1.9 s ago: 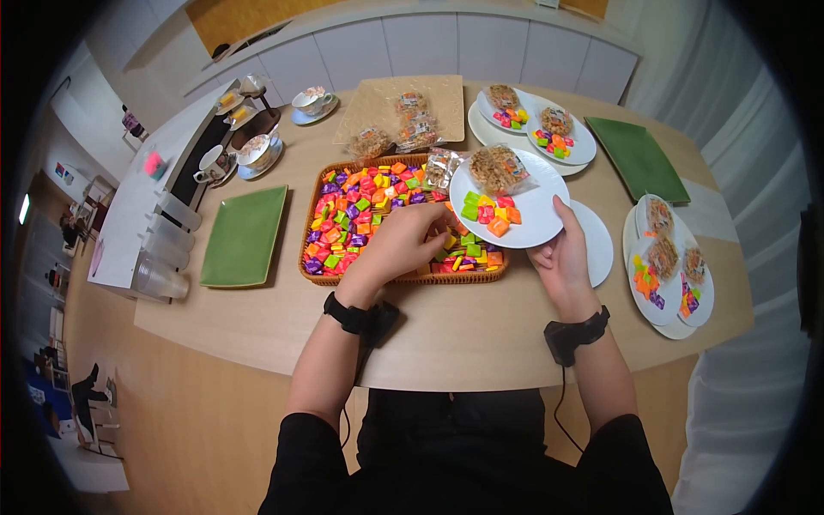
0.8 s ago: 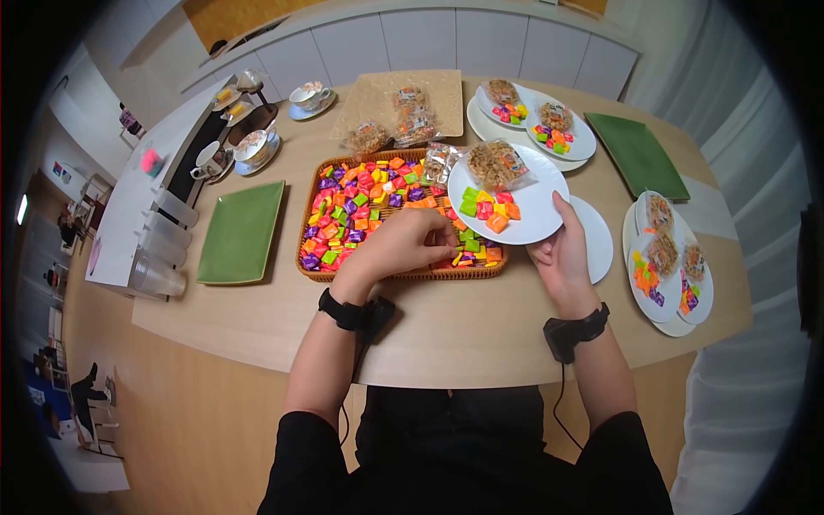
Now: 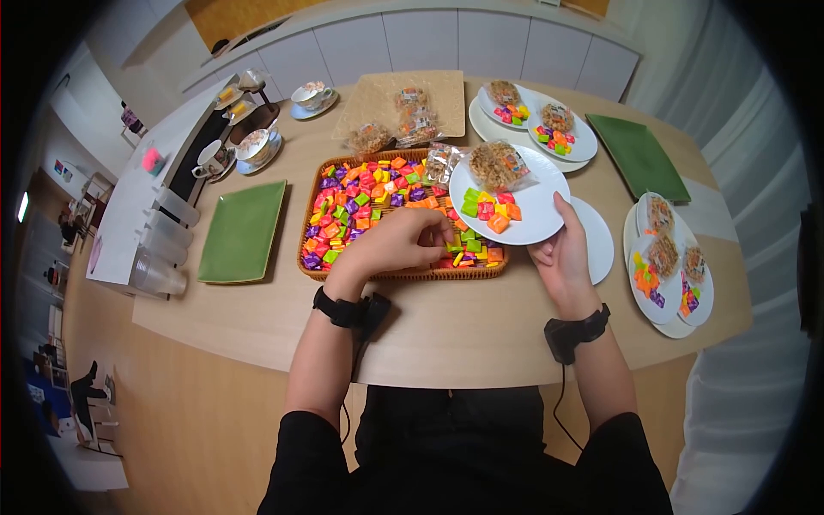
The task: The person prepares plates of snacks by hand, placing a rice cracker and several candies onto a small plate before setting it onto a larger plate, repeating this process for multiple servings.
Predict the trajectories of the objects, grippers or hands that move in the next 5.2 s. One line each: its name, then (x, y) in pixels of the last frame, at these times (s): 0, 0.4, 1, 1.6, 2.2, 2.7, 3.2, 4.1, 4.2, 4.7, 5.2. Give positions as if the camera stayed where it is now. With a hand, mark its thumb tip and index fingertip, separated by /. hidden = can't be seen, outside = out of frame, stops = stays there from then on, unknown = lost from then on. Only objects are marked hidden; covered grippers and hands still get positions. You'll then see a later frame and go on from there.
small white plate with rice cracker and candies: (510, 193) (509, 193) (511, 192) (510, 193) (512, 193) (510, 194) (507, 195) (497, 204) stops
bunch of purple candies: hidden hidden hidden hidden hidden hidden hidden (450, 215) (464, 225) (471, 221) (471, 224)
left hand: (441, 252)/(444, 243) (445, 245)/(446, 236) (452, 244)/(448, 237) (460, 250)/(463, 243) (464, 245)/(462, 238) (388, 226)/(383, 224) (390, 232)/(388, 221) (452, 221)/(452, 210) (462, 229)/(464, 219) (464, 222)/(471, 207) (432, 198)/(430, 188)

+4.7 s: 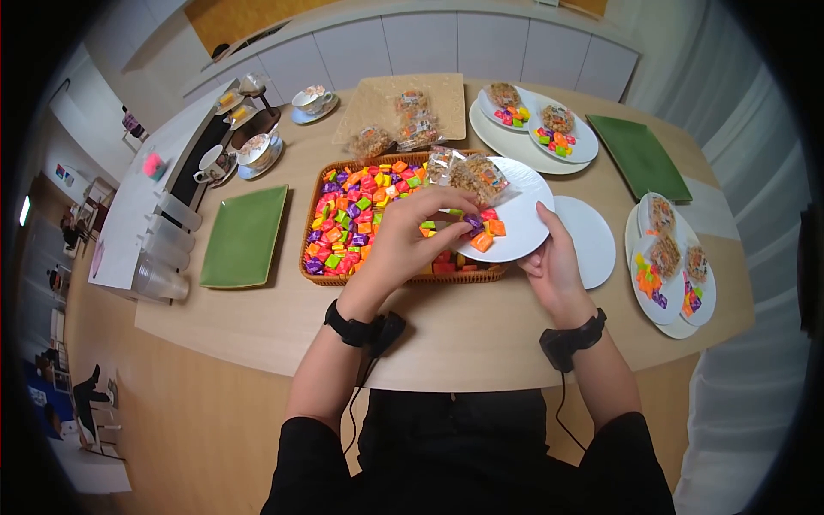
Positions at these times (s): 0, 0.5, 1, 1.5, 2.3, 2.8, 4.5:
left hand: (465, 226)/(473, 210) (433, 201)/(431, 192) (460, 234)/(439, 242) (452, 222)/(428, 236) (418, 214)/(415, 209) (423, 236)/(425, 227) (419, 235)/(424, 224)

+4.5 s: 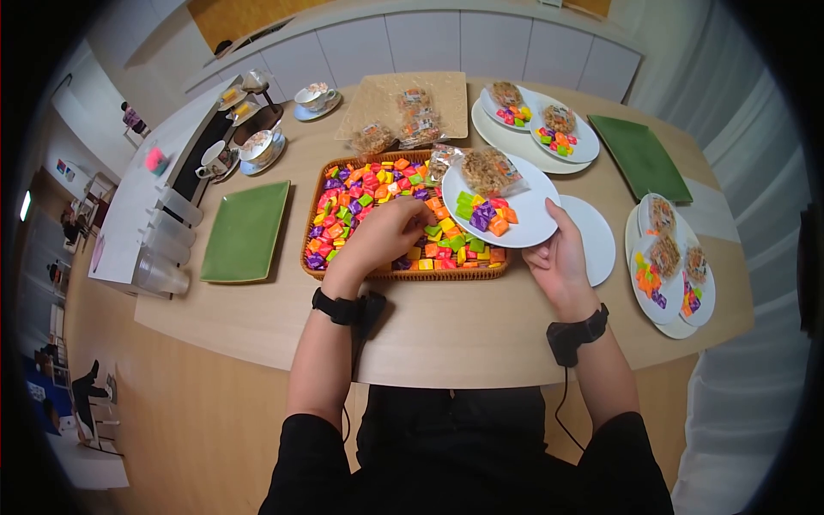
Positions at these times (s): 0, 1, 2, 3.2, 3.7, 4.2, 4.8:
small white plate with rice cracker and candies: (501, 200) (500, 200) (502, 199) (488, 214) (504, 198) stops
left hand: (421, 231)/(426, 221) (422, 232)/(422, 219) (425, 231)/(431, 220) (471, 219)/(478, 199) (437, 237)/(434, 224) (449, 243)/(448, 221) (452, 246)/(451, 234)
right hand: (551, 200)/(536, 209) (551, 200)/(537, 209) (550, 199)/(536, 208) (533, 208)/(517, 218) (552, 198)/(536, 205) stops

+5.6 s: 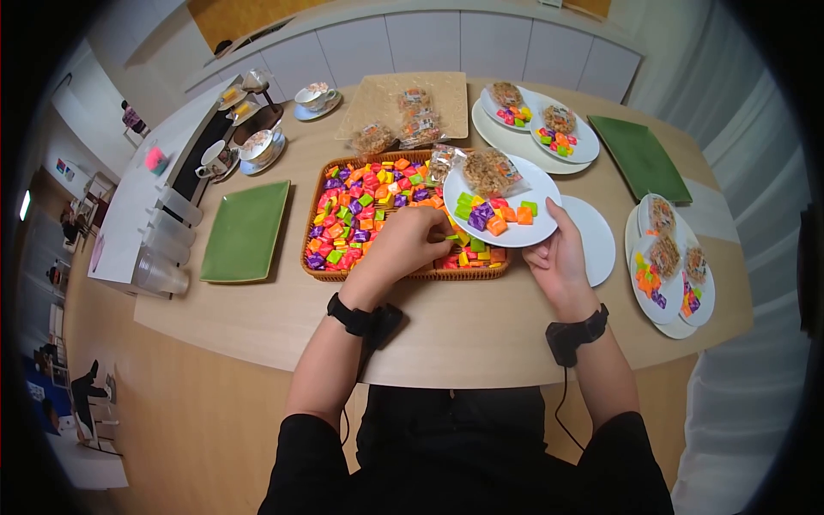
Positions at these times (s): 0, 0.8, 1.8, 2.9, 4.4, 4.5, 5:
small white plate with rice cracker and candies: (502, 200) (502, 200) (509, 186) (512, 131) (523, 140) stops
green candy: hidden (481, 192) (524, 153) stops
left hand: (448, 243)/(444, 232) (492, 202)/(492, 191) (461, 210)/(460, 191) (486, 141)/(480, 132) (486, 140)/(478, 140) (488, 140)/(478, 133) (545, 204)/(547, 183)
right hand: (550, 199)/(534, 208) (550, 199)/(535, 209) (549, 198)/(538, 208) (595, 150)/(595, 155) (602, 146)/(601, 147) (605, 146)/(602, 149) (642, 218)/(648, 206)

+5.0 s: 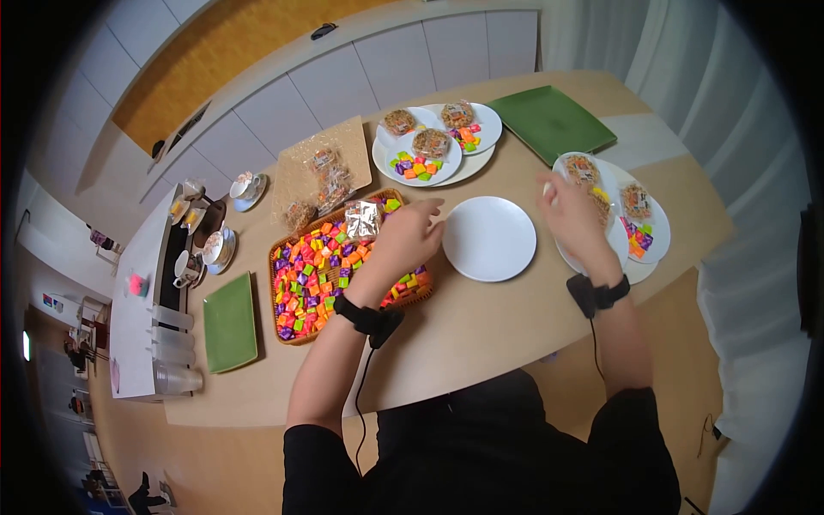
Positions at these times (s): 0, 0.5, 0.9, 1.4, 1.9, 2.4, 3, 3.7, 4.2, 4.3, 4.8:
small white plate: (489, 238) (487, 241) (454, 225) (414, 215) (421, 210) (400, 246) (395, 260) (401, 224) (399, 242) stops
wrapped rice cracker: (363, 220) (363, 220) (363, 220) (359, 217) (356, 221) (354, 229) (381, 225) stops
left hand: (440, 223)/(439, 203) (449, 249)/(446, 224) (425, 251)/(403, 216) (358, 235)/(343, 199) (357, 246)/(348, 210) (354, 225)/(337, 198) (338, 224)/(336, 214) (351, 267)/(345, 262) stops
right hand: (539, 196)/(545, 180) (523, 254)/(532, 240) (500, 237)/(505, 213) (446, 218)/(441, 222) (455, 212)/(450, 219) (434, 231)/(434, 242) (425, 240)/(429, 253) (433, 217)/(430, 227) (430, 230)/(428, 242) (434, 227)/(431, 238) unknown

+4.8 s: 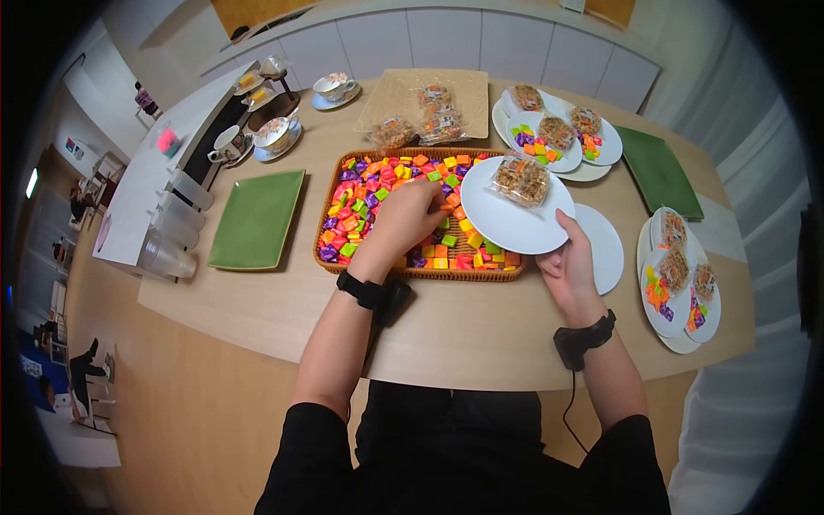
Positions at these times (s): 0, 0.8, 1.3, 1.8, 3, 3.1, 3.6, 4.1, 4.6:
orange candy: hidden (456, 215) (497, 218) (526, 219) stops
left hand: (447, 213)/(435, 207) (448, 220)/(447, 210) (488, 220)/(493, 209) (436, 207)/(434, 195) (441, 236)/(447, 217) (442, 232)/(448, 214) (446, 236)/(448, 217) (503, 224)/(495, 201) (420, 229)/(415, 214)

